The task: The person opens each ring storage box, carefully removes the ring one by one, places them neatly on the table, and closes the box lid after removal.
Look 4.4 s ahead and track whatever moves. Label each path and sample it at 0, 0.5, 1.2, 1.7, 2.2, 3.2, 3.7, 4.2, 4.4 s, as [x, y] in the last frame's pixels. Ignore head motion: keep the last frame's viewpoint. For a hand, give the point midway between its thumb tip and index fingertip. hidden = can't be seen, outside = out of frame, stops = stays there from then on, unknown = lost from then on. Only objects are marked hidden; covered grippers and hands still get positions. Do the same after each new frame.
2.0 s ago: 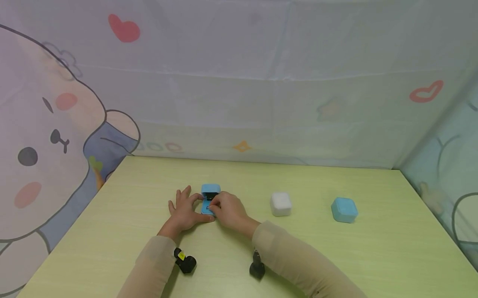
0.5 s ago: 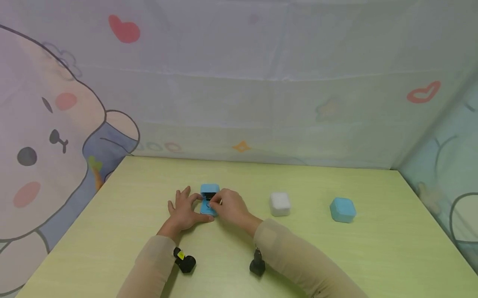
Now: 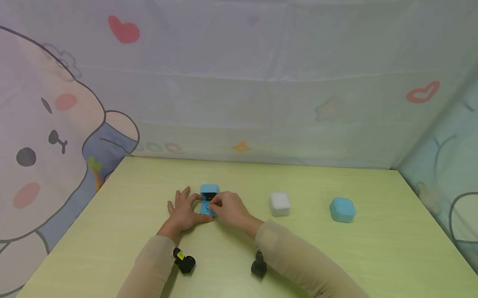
small metal ring: [208, 208] [210, 211] [210, 217] [209, 221] [208, 224] [208, 231] [208, 237] [208, 242] [208, 242]
right hand: [210, 203] [211, 205] [211, 210] [210, 213] [210, 217] [210, 224] [210, 230] [210, 235] [210, 236]

